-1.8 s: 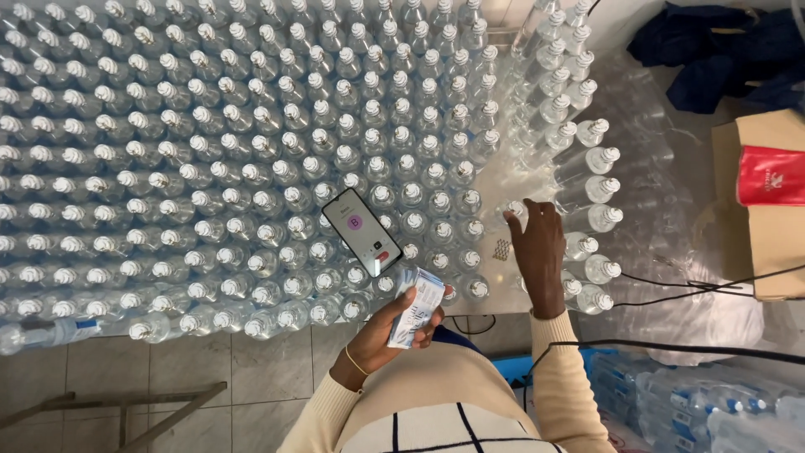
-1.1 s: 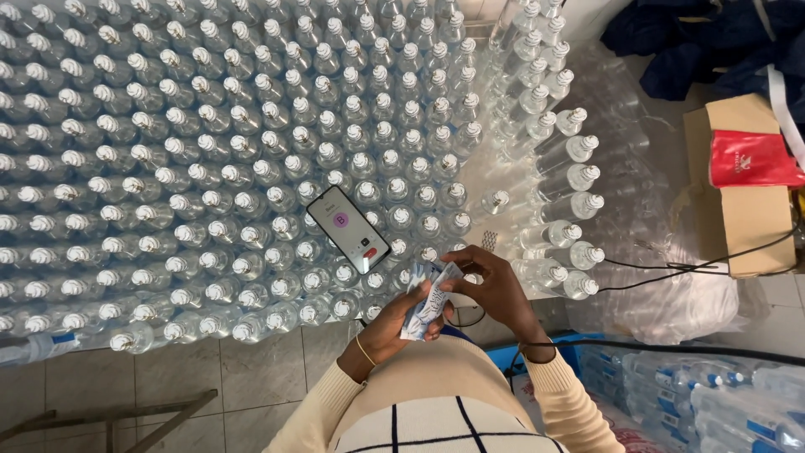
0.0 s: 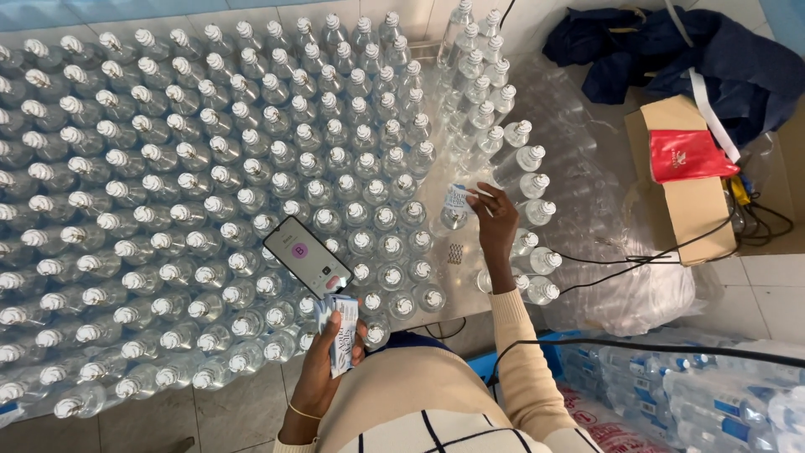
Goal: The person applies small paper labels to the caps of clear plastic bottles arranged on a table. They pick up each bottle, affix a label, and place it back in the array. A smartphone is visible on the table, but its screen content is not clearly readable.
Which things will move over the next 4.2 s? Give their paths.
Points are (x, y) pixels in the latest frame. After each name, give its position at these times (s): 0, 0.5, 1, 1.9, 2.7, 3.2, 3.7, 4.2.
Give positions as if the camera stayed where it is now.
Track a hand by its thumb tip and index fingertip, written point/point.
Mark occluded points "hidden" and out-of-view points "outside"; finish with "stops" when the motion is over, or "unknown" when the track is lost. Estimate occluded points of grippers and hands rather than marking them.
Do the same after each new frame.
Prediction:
stack of blue and white labels: (341, 332) (328, 330) (354, 305) (349, 315) (344, 321) (337, 322) (343, 321) (317, 287)
clear bottle with white cap: (453, 216) (453, 216) (451, 217) (447, 220) (444, 209) (428, 181) stops
clear bottle with white cap: hidden hidden hidden (483, 146) (483, 146) (483, 146) (467, 165) (455, 225)
blue and white label: (460, 199) (445, 210) (451, 218) (444, 225) (440, 220) hidden hidden hidden
left hand: (335, 313)/(361, 303) (329, 314)/(346, 305) (373, 317)/(331, 280) (371, 323)/(334, 289) (367, 328)/(328, 293) (360, 326)/(321, 296) (366, 324)/(335, 292) (337, 299)/(296, 266)
right hand: (468, 199)/(478, 185) (449, 230)/(464, 210) (445, 233)/(480, 200) (431, 238)/(460, 204) (440, 209)/(446, 193) (429, 192)/(431, 170) (475, 154)/(482, 140) (457, 221)/(464, 214)

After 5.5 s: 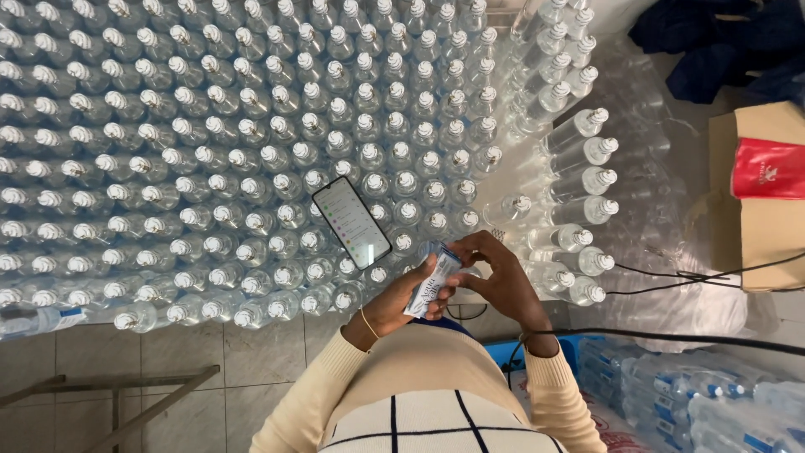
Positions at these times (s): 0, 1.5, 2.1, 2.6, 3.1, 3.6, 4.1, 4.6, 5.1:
stack of blue and white labels: (431, 281) (439, 298) (419, 290) (380, 282) (363, 269) (365, 283) (377, 282) (396, 278) (391, 278)
clear bottle with white cap: (511, 208) (511, 208) (511, 208) (504, 207) (503, 208) (501, 208) (499, 209) (503, 198) (488, 188)
blue and white label: hidden (470, 270) (517, 199) (501, 209) (496, 210) (494, 211) (494, 212) (498, 204) hidden
left hand: (434, 257)/(451, 284) (443, 266)/(466, 286) (420, 268)/(444, 288) (415, 304)/(364, 253) (383, 283)/(346, 245) (386, 293)/(368, 245) (397, 293)/(376, 249) (416, 289)/(398, 248) (413, 283)/(392, 265)
right hand: (447, 280)/(451, 245) (487, 260)/(493, 238) (523, 218)/(531, 200) (491, 218)/(532, 191) (482, 219)/(523, 200) (480, 222)/(506, 207) (482, 222)/(510, 204) (505, 201)/(512, 185) (545, 128)/(562, 108)

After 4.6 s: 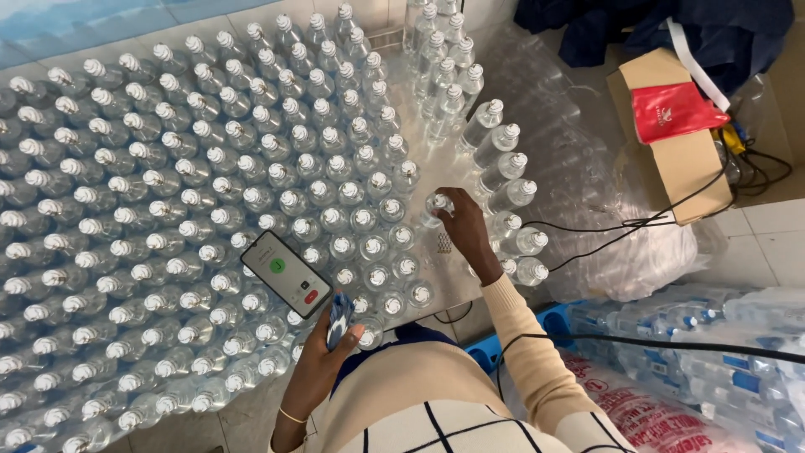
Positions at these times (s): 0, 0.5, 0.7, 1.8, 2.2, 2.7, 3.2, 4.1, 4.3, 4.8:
stack of blue and white labels: (338, 320) (337, 320) (350, 325) (396, 338) (377, 343) (329, 330) (307, 303) (353, 326) stops
clear bottle with white cap: (434, 206) (417, 201) stops
clear bottle with white cap: (445, 111) (445, 111) (444, 108) (444, 231) stops
blue and white label: hidden hidden hidden hidden hidden (372, 329) (425, 276) (450, 229) (451, 222) (451, 220)
left hand: (357, 327)/(337, 288) (356, 320)/(339, 305) (368, 324)/(342, 302) (393, 310)/(413, 327) (379, 317)/(401, 335) (324, 321)/(354, 337) (321, 309)/(292, 287) (360, 336)/(352, 295) stops
right hand: (435, 210)/(437, 192) (449, 133)/(460, 110) (443, 101)/(451, 94) (404, 324)/(404, 296) (393, 320)/(392, 308) (390, 300)/(385, 298) (450, 265)/(449, 259) (467, 224)/(473, 215) (465, 214)/(472, 203) (467, 213)/(473, 210)

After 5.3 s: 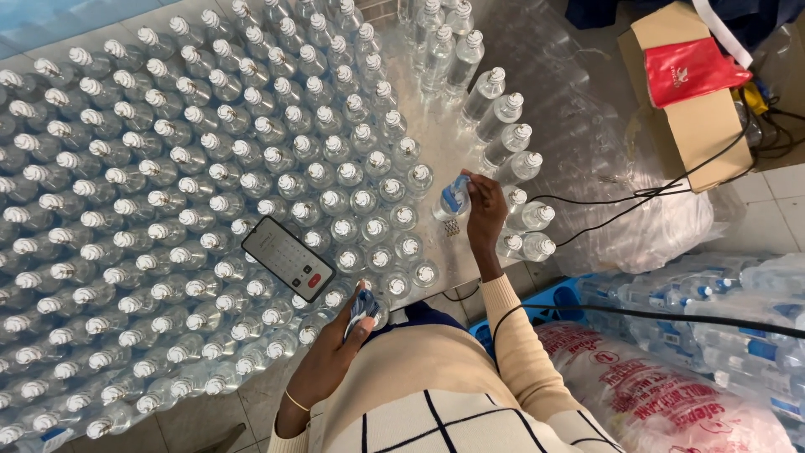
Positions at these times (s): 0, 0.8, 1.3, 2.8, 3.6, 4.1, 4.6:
stack of blue and white labels: (362, 308) (365, 301) (358, 305) (346, 323) (317, 350) (358, 357) (440, 350)
clear bottle with white cap: (450, 205) (453, 205) (450, 205) (433, 203) stops
blue and white label: (454, 195) (450, 208) (446, 210) hidden hidden hidden hidden
small patterned sticker sheet: (452, 228) hidden hidden (438, 236) (424, 298) hidden hidden
left hand: (365, 321)/(359, 281) (369, 314)/(371, 278) (361, 318)/(364, 280) (349, 335)/(359, 295) (319, 359)/(314, 384) (358, 361)/(369, 324) (447, 353)/(445, 374)
right hand: (470, 184)/(473, 178) (443, 218)/(480, 185) (438, 220)/(467, 189) (442, 256)/(435, 234) (435, 296)/(433, 290) (412, 307)/(410, 295) (490, 275)/(516, 252)

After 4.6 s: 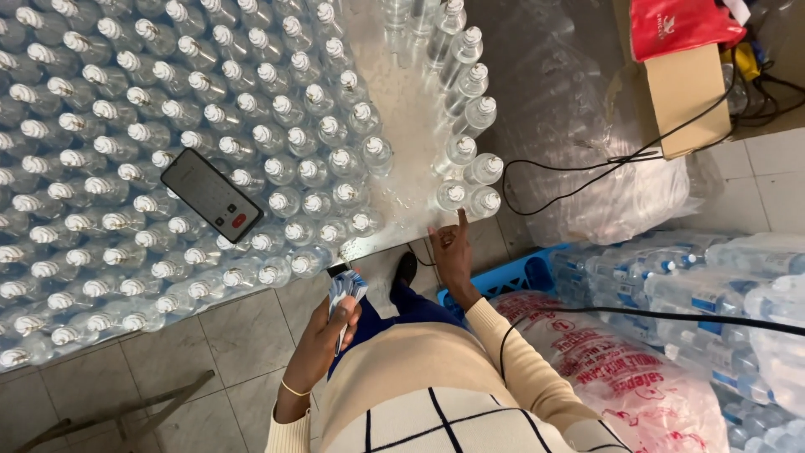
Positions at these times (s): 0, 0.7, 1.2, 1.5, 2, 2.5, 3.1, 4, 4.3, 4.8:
stack of blue and white labels: (346, 297) (356, 295) (352, 292) (364, 288) (356, 291) (362, 289) (286, 429) (315, 415) (195, 350) (219, 349)
clear bottle with white cap: (449, 196) (429, 187) (405, 212) stops
blue and white label: hidden hidden hidden hidden (365, 285) (372, 283) (404, 207) (407, 207) (410, 213) (409, 214)
left hand: (349, 299)/(352, 322) (356, 294)/(378, 275) (346, 266)/(374, 289) (366, 267)/(393, 285) (357, 268)/(380, 284) (365, 265)/(383, 287) (239, 365)/(359, 319) (280, 398)/outside (191, 354)/(226, 300) (217, 351)/(255, 297)
right hand: (432, 231)/(464, 209) (413, 203)/(447, 186) (409, 244)/(413, 246) (376, 274)/(385, 247) (379, 262)/(374, 253) (387, 268)/(389, 248) (430, 202)/(429, 186) (402, 228)/(416, 194) (405, 227)/(424, 188) (401, 226)/(417, 190)

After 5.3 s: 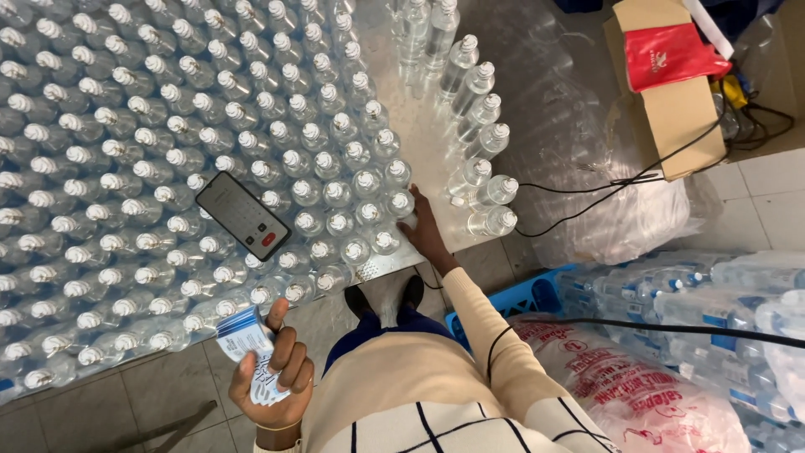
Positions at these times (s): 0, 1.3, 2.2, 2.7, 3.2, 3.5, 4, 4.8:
stack of blue and white labels: (253, 352) (360, 317) (323, 347) (195, 446) outside outside outside (418, 323)
clear bottle with white cap: (492, 223) (492, 223) (492, 223) (492, 223) hidden hidden hidden (434, 225)
clear bottle with white cap: hidden hidden hidden (368, 350) outside (97, 397) hidden hidden
left hand: (251, 356)/(285, 303) (362, 312)/(388, 275) (317, 335)/(343, 333) (186, 444)/(227, 392) outside outside outside (417, 309)/(446, 302)
right hand: (397, 223)/(413, 185) (460, 228)/(462, 208) (452, 223)/(441, 208) (364, 347)/(368, 353) outside (77, 402)/(91, 407) (166, 441)/(170, 444) (413, 235)/(434, 207)

